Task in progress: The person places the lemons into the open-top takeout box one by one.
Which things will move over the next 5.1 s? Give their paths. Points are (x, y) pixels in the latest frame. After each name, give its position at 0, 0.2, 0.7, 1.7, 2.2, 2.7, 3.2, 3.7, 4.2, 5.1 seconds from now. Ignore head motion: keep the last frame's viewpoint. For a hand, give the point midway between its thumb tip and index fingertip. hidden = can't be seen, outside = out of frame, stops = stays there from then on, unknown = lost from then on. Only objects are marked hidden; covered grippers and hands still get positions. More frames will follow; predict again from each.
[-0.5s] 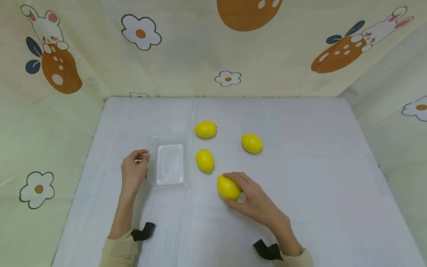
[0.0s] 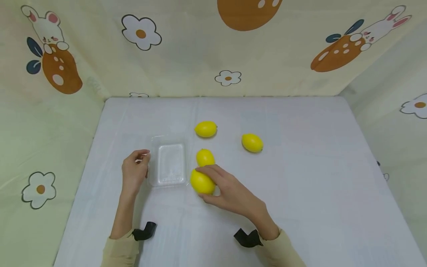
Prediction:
yellow lemon: (202, 182) (193, 179) (165, 168) (163, 173) stops
yellow lemon: (252, 143) (252, 143) (252, 143) (252, 143) (252, 143) (252, 143) (249, 142) (249, 142) (244, 143) (184, 146)
right hand: (206, 182) (197, 179) (170, 168) (168, 171) (188, 170) (243, 144) (251, 139) (252, 139) (245, 141) (187, 146)

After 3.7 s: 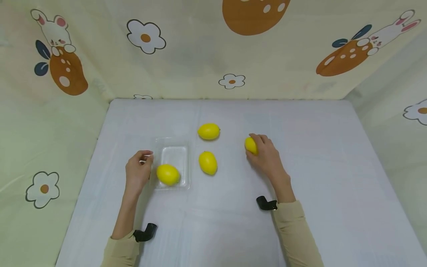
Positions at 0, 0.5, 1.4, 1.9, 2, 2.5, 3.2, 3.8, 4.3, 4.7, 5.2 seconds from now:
yellow lemon: (252, 145) (247, 147) (187, 149) (169, 151) (168, 150) (167, 154) (169, 156) stops
right hand: (255, 143) (248, 145) (190, 149) (174, 151) (172, 151) (171, 155) (174, 155) (199, 163) (208, 164) stops

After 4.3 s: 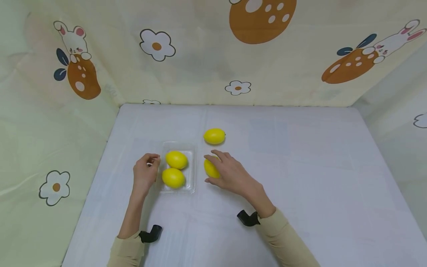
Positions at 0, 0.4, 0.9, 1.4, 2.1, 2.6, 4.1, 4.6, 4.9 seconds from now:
yellow lemon: (211, 168) (210, 168) (210, 168) (210, 167) (188, 148) (182, 148) (186, 151) stops
right hand: (213, 168) (213, 166) (214, 166) (213, 167) (191, 150) (187, 153) (217, 141) (214, 137) (216, 137)

